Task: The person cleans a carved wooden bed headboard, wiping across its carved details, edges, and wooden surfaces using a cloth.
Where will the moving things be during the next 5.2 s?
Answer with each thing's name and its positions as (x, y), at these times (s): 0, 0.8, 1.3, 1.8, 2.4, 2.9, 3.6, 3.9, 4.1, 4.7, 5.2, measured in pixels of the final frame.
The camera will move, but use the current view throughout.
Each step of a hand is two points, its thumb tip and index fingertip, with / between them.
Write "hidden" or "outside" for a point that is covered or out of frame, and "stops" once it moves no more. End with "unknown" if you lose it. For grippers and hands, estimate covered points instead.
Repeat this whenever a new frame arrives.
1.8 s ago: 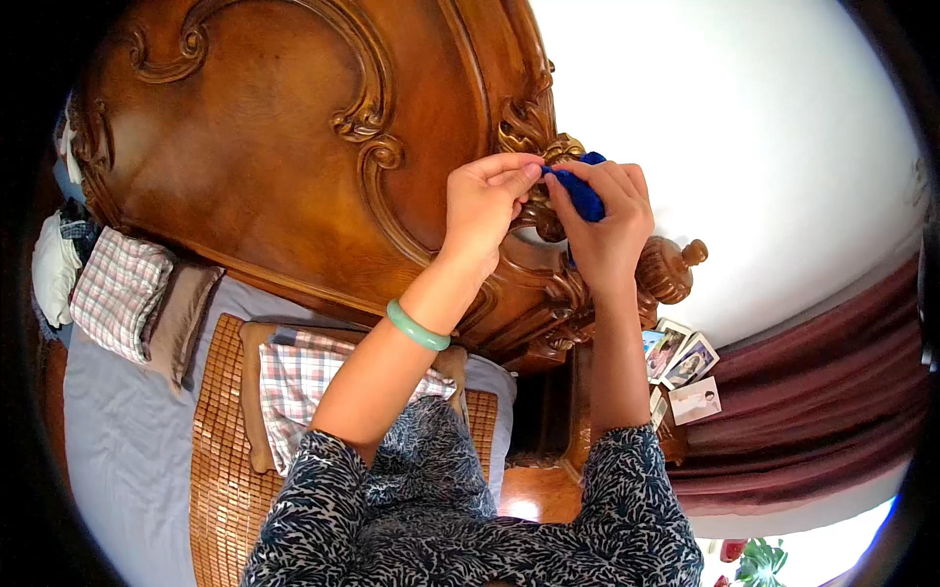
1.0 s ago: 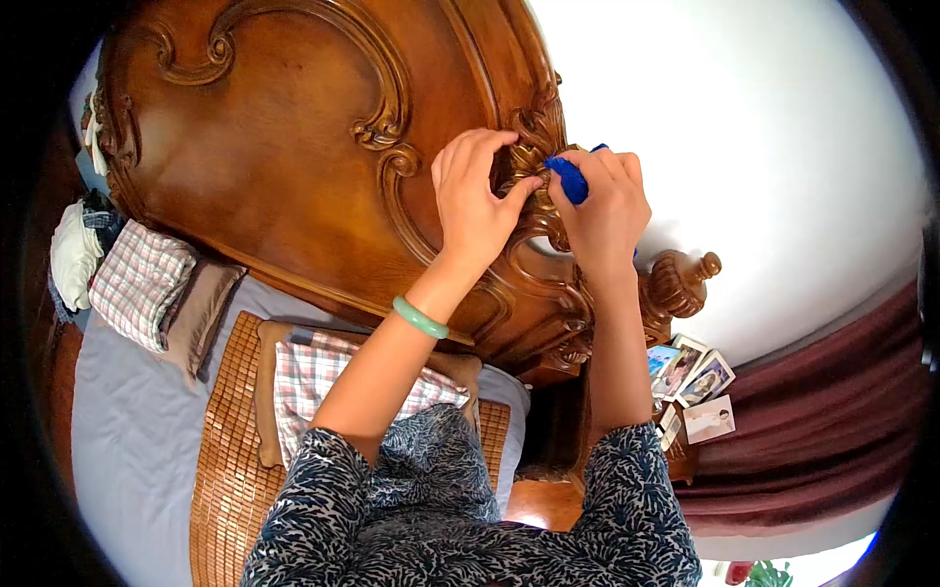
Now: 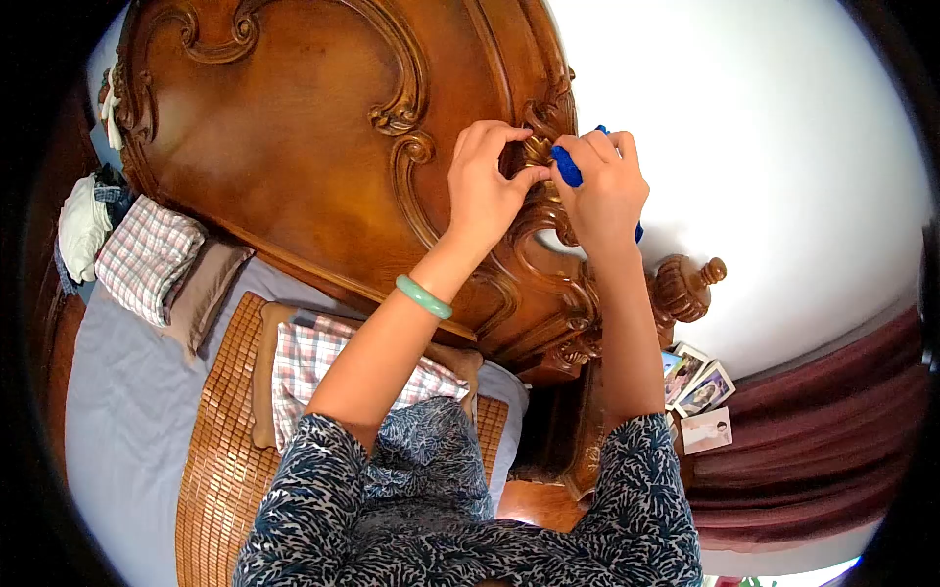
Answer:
blue cloth: (568, 166) (592, 159) (591, 162) (594, 160) (588, 168) (575, 150) (571, 177) (588, 191) (594, 216) (604, 207) (604, 208)
left hand: (541, 171)/(524, 136) (542, 171)/(524, 137) (539, 175)/(526, 136) (537, 179)/(527, 136) (519, 192)/(527, 136) (517, 190)/(528, 136) (480, 212)/(486, 174) (463, 209)/(479, 179) (478, 225)/(503, 186) (528, 176)/(601, 118) (522, 174)/(588, 114)
right hand: (554, 170)/(558, 144) (574, 152)/(578, 138) (572, 154)/(566, 136) (574, 157)/(572, 140) (574, 183)/(562, 164) (562, 177)/(557, 170) (525, 196)/(522, 180) (562, 221)/(550, 193) (561, 226)/(566, 210) (564, 203)/(575, 188) (571, 213)/(576, 194)

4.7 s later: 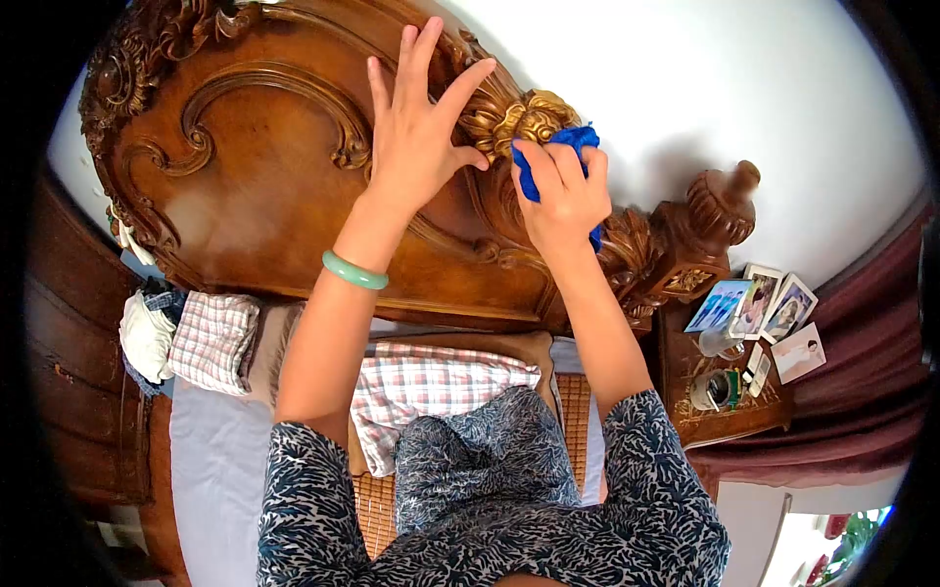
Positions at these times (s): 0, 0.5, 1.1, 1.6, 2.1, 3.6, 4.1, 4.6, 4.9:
blue cloth: (566, 150) (567, 152) (601, 199) (510, 387) (495, 394) (599, 304) (622, 208) (615, 205) (615, 212)
left hand: (478, 153)/(501, 63) (473, 153)/(491, 66) (492, 154)/(511, 73) (453, 343)/(445, 347) (455, 349)/(451, 343) (473, 360)/(473, 349) (527, 115)/(528, 87) (531, 102)/(523, 90) (525, 104)/(521, 91)
right hand: (524, 163)/(520, 145) (536, 170)/(529, 149) (569, 192)/(579, 178) (424, 402)/(385, 349) (428, 404)/(406, 366) (589, 316)/(606, 283) (591, 228)/(582, 222) (584, 215)/(583, 218) (608, 240)/(597, 220)

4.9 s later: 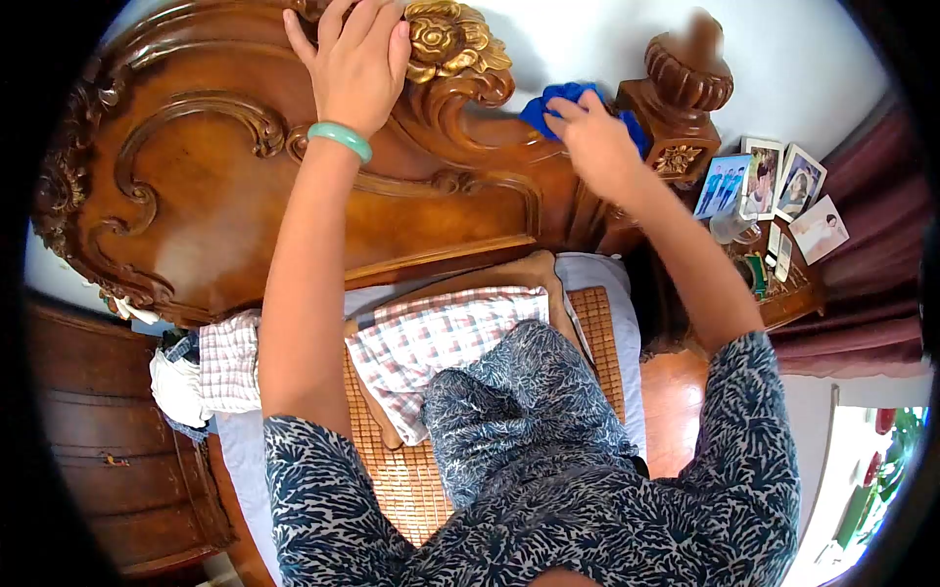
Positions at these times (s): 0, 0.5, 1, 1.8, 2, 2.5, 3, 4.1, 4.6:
blue cloth: (570, 106) (566, 110) (653, 154) (596, 112) (599, 115) (573, 201) (523, 174) (310, 95) (191, 68)
left hand: (400, 22)/(392, 10) (401, 29)/(400, 11) (397, 31)/(392, 13) (388, 29)/(384, 11) (391, 29)/(387, 10) (380, 46)/(389, 6) (317, 199)/(306, 162) (331, 353)/(315, 317) (336, 356)/(325, 324)
right hand: (571, 140)/(551, 120) (580, 148)/(565, 136) (652, 162)/(653, 130) (576, 144)/(573, 126) (592, 160)/(579, 122) (557, 198)/(571, 172) (516, 209)/(510, 181) (273, 124)/(293, 79) (160, 105)/(155, 65)

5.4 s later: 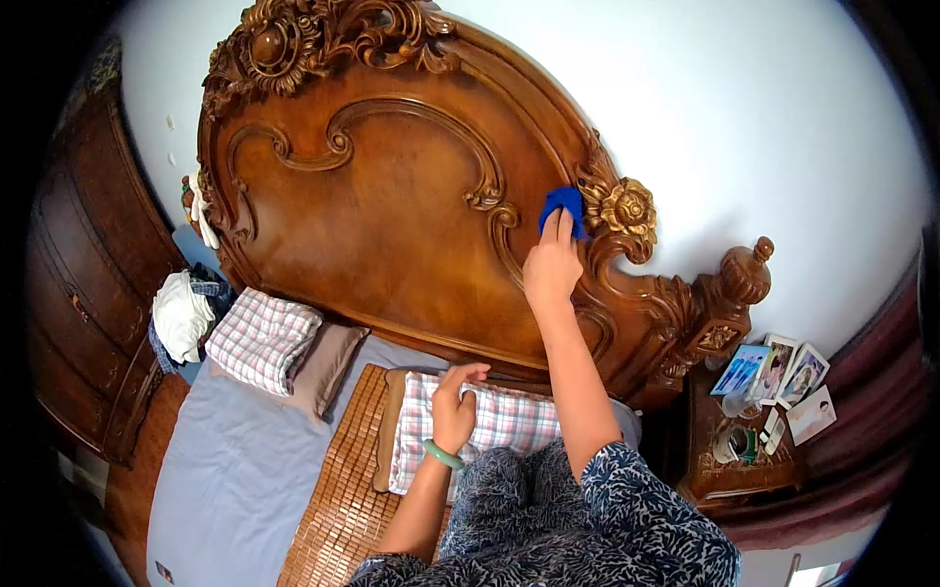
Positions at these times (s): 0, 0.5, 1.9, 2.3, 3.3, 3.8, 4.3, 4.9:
blue cloth: (562, 208) (516, 334) (462, 123) (448, 103) (447, 106) (436, 100) (461, 87) (425, 106)
left hand: (466, 395)/(483, 368) (461, 322)/(466, 292) (426, 108)/(421, 86) (412, 83)/(409, 62) (415, 74)/(413, 53) (407, 67)/(403, 52) (413, 65)/(403, 69) (386, 69)/(383, 73)
right hand: (543, 244)/(555, 211) (530, 336)/(518, 285) (468, 120)/(464, 98) (449, 107)/(439, 73) (458, 120)/(447, 85) (445, 118)/(434, 80) (465, 74)/(455, 50) (433, 94)/(420, 71)

